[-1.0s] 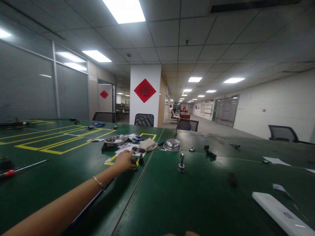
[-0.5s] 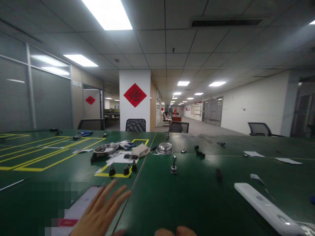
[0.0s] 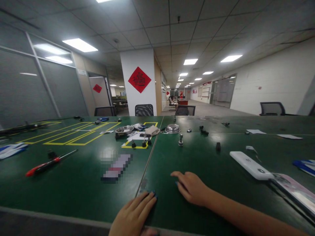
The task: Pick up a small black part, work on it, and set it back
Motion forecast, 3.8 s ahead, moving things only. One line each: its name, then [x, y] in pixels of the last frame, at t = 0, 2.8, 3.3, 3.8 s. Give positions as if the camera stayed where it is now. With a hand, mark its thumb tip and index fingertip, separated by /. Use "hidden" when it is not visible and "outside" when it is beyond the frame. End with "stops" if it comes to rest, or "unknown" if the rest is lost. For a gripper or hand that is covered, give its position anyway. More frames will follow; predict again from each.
left hand: [157, 233]/[157, 199] [125, 142]/[124, 136] [135, 142]/[134, 139] [137, 138]/[137, 136]
right hand: [179, 185]/[171, 177] [181, 184]/[182, 189] unknown

